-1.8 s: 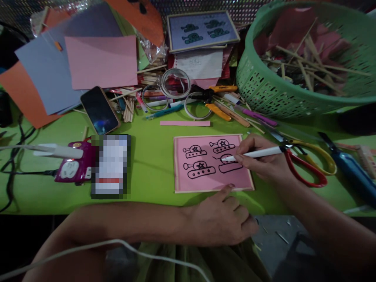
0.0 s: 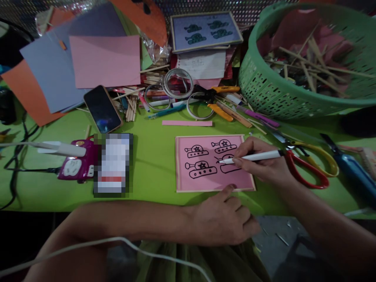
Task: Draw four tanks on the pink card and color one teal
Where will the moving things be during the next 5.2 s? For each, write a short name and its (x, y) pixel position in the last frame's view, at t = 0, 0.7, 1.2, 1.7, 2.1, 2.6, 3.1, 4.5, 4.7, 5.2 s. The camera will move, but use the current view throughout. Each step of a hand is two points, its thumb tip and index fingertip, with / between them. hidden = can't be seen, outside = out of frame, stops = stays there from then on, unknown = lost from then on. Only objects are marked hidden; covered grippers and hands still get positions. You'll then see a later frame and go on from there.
white marker with black tip: (251, 157) (249, 159) (249, 155) (247, 156) (246, 157) (250, 159) (252, 156) (285, 145) (261, 154) (256, 156)
right hand: (229, 159)/(238, 161) (227, 162)/(237, 162) (228, 156)/(234, 157) (226, 158)/(234, 158) (226, 160)/(232, 161) (228, 162)/(237, 163) (229, 157)/(239, 159) (262, 143)/(271, 146) (236, 154)/(247, 154) (233, 156)/(243, 159)

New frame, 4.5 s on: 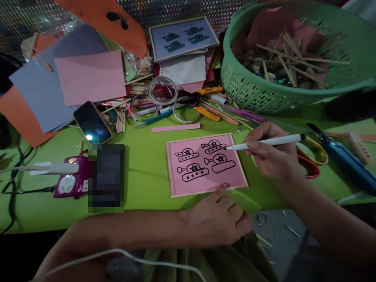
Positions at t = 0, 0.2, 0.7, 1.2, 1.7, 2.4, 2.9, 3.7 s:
white marker with black tip: (266, 143) (247, 153) (243, 155) (243, 155) (243, 156) (265, 146) (266, 133) (245, 124)
black marker cap: hidden hidden hidden hidden hidden hidden (191, 136) (198, 138)
left hand: (242, 220)/(242, 216) (243, 220)/(243, 217) (243, 221)/(243, 218) (244, 220)/(243, 218) (244, 220)/(243, 218) (249, 225)/(246, 217) (196, 138)/(202, 133) (207, 139)/(202, 138)
right hand: (244, 143)/(254, 145) (224, 155)/(234, 154) (222, 156)/(231, 159) (223, 157)/(232, 159) (223, 158)/(232, 160) (241, 146)/(250, 144) (247, 133)/(249, 131) (239, 121)/(241, 127)

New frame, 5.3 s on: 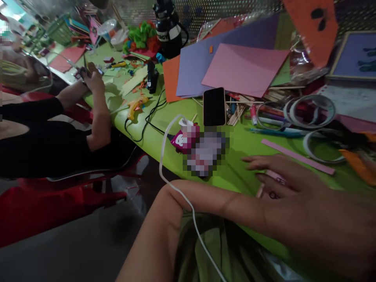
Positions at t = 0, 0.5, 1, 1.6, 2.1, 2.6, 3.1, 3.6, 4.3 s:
white marker with black tip: hidden hidden outside outside (326, 130) (292, 129) (280, 136) (288, 137) (288, 137)
black marker cap: hidden hidden (362, 167) (338, 172) (297, 123) hidden hidden hidden (260, 130)
teal marker: (276, 132) (276, 132) (276, 132) (276, 132) (276, 132) (276, 132) (276, 132) (287, 124) hidden

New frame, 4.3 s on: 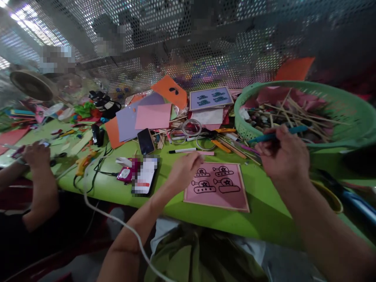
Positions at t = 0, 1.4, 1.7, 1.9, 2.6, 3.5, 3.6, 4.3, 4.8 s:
teal marker: (278, 135) (242, 169) (242, 169) (243, 169) stops
left hand: (203, 159)/(201, 167) (190, 171)/(191, 173) stops
right hand: (268, 130)/(260, 142) (226, 165)/(233, 168) (225, 166)/(232, 168) (226, 167)/(233, 168) (227, 167)/(232, 168) stops

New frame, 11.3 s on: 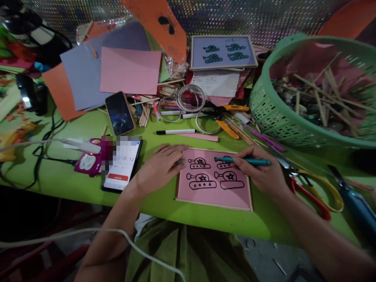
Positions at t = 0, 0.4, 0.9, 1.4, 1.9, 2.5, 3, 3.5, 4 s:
teal marker: (244, 161) (245, 161) (246, 161) (262, 156) (253, 160) stops
right hand: (232, 159)/(236, 161) (233, 159)/(237, 162) (231, 159)/(237, 161) (246, 151)/(251, 156) (239, 157)/(247, 161) (238, 155)/(246, 161) (239, 155)/(246, 161) (243, 155)/(249, 159) (243, 156)/(248, 160)

